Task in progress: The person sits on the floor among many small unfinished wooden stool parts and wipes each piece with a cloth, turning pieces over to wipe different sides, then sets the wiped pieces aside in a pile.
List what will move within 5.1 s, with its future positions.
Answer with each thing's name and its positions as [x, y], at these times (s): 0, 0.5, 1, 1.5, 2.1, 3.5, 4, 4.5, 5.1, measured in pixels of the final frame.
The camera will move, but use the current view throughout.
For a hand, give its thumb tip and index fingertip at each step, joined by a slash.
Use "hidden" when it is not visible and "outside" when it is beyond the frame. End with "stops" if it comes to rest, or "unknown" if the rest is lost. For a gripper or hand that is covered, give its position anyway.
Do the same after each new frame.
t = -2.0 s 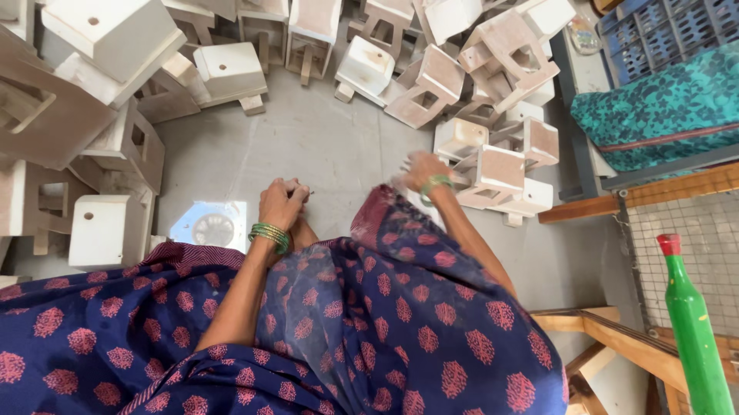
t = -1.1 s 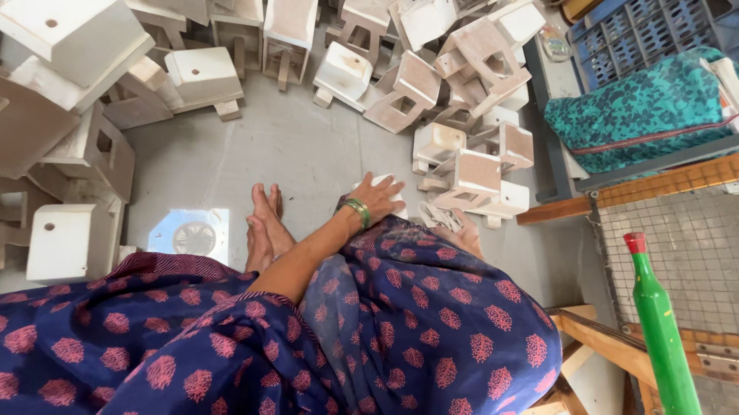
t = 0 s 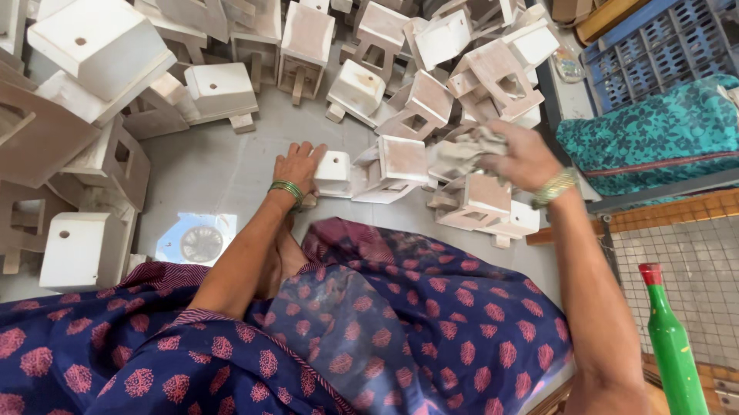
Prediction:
white and brown wooden toy vehicle body: [369, 172] [362, 176] [361, 177] [356, 176] [378, 179] [342, 174] stops
grey-white wiping cloth: [464, 151] [374, 156] [378, 149] [381, 155] [312, 168] [376, 143] [360, 140] [405, 193] [394, 208]
left hand: [314, 195]/[325, 147] [309, 182]/[321, 149] [312, 194]/[323, 151] [313, 185]/[297, 137] [328, 196]/[310, 154] [316, 190]/[315, 137] [309, 193]/[306, 145] stops
right hand: [486, 164]/[481, 137] [373, 170]/[375, 144] [376, 155]/[383, 134] [386, 160]/[384, 139] [326, 185]/[320, 159] [371, 162]/[376, 135] [364, 182]/[354, 155] [414, 178]/[415, 167] [391, 198]/[388, 195]

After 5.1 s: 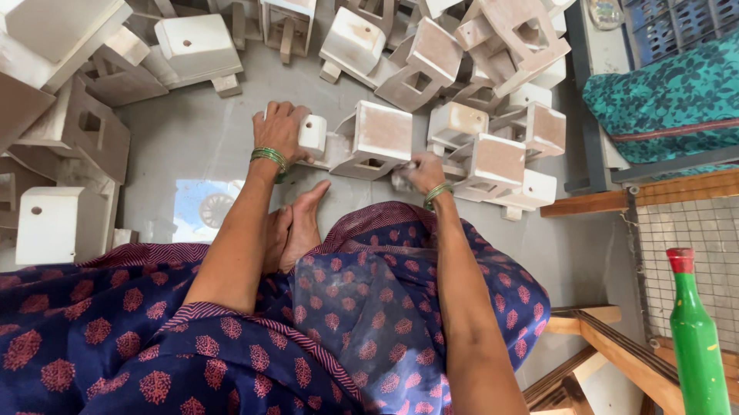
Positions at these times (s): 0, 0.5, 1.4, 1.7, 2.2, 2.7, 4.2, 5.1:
white and brown wooden toy vehicle body: [349, 142] [353, 139] [354, 109] [356, 113] [356, 113] [356, 112] [352, 110] [361, 117]
grey-white wiping cloth: [404, 178] [405, 176] [383, 135] [378, 141] [386, 135] [378, 141] [375, 139] [377, 150]
left hand: [312, 163]/[311, 112] [321, 161]/[310, 113] [345, 150]/[315, 131] [344, 154]/[314, 136] [343, 158]/[314, 141] [345, 156]/[314, 141] [340, 156]/[310, 138] [343, 158]/[317, 137]
right hand: [401, 167]/[398, 163] [411, 152]/[421, 140] [398, 113]/[406, 103] [382, 130]/[388, 111] [377, 139]/[392, 124] [383, 131]/[396, 116] [384, 134]/[386, 110] [384, 145]/[382, 123]

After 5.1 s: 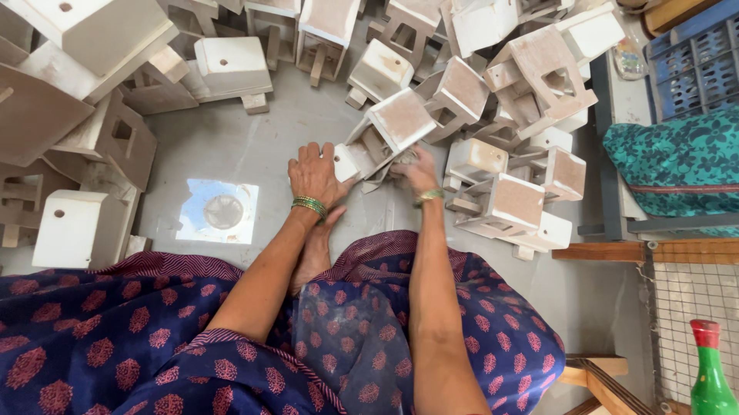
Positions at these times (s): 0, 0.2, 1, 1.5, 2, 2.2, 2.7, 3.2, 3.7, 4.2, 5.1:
white and brown wooden toy vehicle body: [376, 138] [380, 140] [363, 160] [365, 162] [367, 161] [366, 161] [365, 159] [366, 159] [392, 170] [373, 166] [400, 169]
grey-white wiping cloth: [389, 171] [421, 166] hidden hidden hidden [429, 179] [427, 188] [425, 197] [450, 145] [388, 167] [378, 123]
left hand: [355, 176]/[331, 154] [358, 176]/[335, 152] [316, 164]/[335, 121] [324, 168]/[338, 122] [321, 168]/[336, 122] [322, 171]/[335, 123] [322, 172]/[334, 122] [325, 169]/[335, 120] [339, 184]/[340, 122] [346, 171]/[334, 130] [345, 177]/[336, 131]
right hand: [396, 167]/[397, 145] [445, 168]/[444, 165] [400, 171]/[396, 159] [393, 180]/[390, 160] [406, 163]/[411, 159] [422, 170]/[418, 161] [401, 181]/[401, 172] [415, 191]/[432, 173] [446, 145]/[441, 129] [408, 141]/[409, 130] [407, 114]/[415, 106]

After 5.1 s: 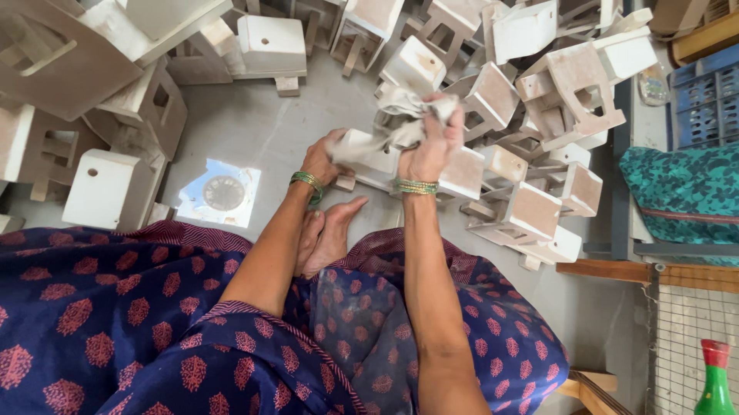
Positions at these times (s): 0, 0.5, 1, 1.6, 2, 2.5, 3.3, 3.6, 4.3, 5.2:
white and brown wooden toy vehicle body: [410, 168] [415, 170] [413, 168] [416, 168] [418, 167] [418, 167] [381, 130] [381, 122] [389, 129] [420, 137]
grey-white wiping cloth: [395, 120] [348, 144] [331, 141] [350, 179] [353, 178] [323, 168] [334, 130] [324, 146] [325, 146] [332, 161]
left hand: [355, 170]/[351, 123] [357, 168]/[349, 125] [345, 150]/[345, 131] [340, 158]/[343, 150] [346, 160]/[353, 152] [325, 130]/[333, 145] [344, 145]/[337, 135] [326, 161]/[317, 142] [332, 152]/[312, 137] [328, 159]/[313, 143]
right hand: [425, 114]/[433, 107] [357, 162]/[359, 133] [336, 155]/[330, 128] [371, 185]/[373, 183] [358, 176]/[358, 176] [343, 144]/[363, 123] [337, 201]/[343, 144] [336, 194]/[353, 132] [348, 170]/[384, 135] [431, 184]/[453, 154]

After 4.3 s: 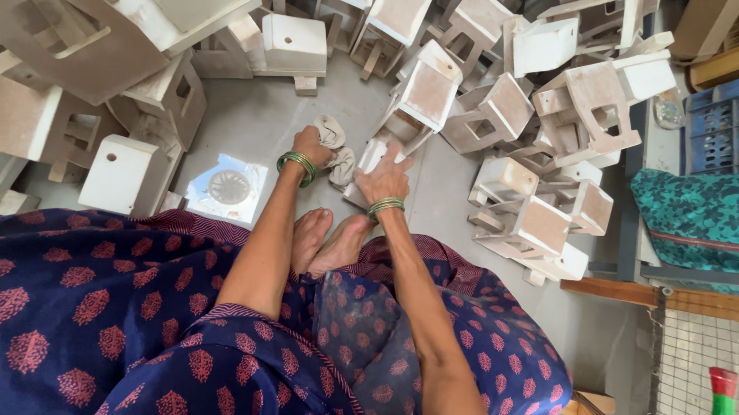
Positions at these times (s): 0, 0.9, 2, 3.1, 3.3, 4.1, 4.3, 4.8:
white and brown wooden toy vehicle body: [400, 135] [430, 145] [386, 143] [388, 154] stops
grey-white wiping cloth: [335, 148] [340, 163] [430, 155] hidden hidden hidden [400, 163] hidden
left hand: [341, 153]/[323, 137] [336, 161]/[323, 144] [380, 159]/[388, 94] [363, 164]/[389, 111] stops
right hand: [356, 173]/[394, 140] [437, 193]/[461, 164] [418, 165]/[419, 144] [386, 173]/[393, 157] [389, 174]/[394, 157] [392, 164]/[397, 160] [396, 162]/[398, 156] [381, 168]/[392, 158]

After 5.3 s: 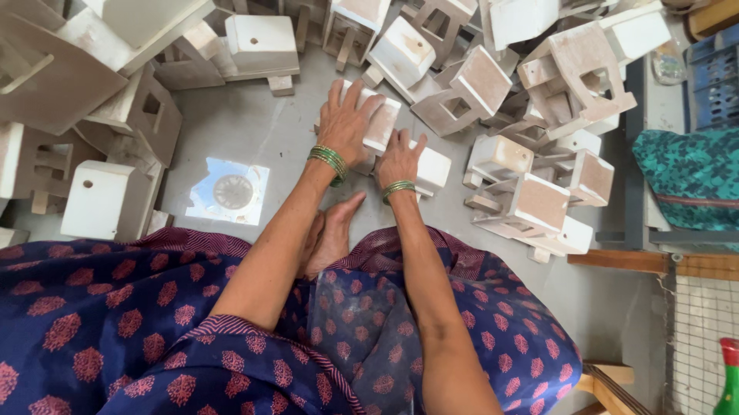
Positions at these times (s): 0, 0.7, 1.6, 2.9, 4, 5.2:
left hand: [358, 154]/[381, 100] [361, 153]/[382, 98] [364, 157]/[386, 103] [368, 155]/[391, 103] [374, 163]/[390, 104] [376, 159]/[369, 90]
right hand: [381, 154]/[388, 139] [382, 159]/[390, 142] [385, 169]/[390, 152] [395, 162]/[405, 139] [393, 160]/[390, 139] [422, 135]/[433, 113]

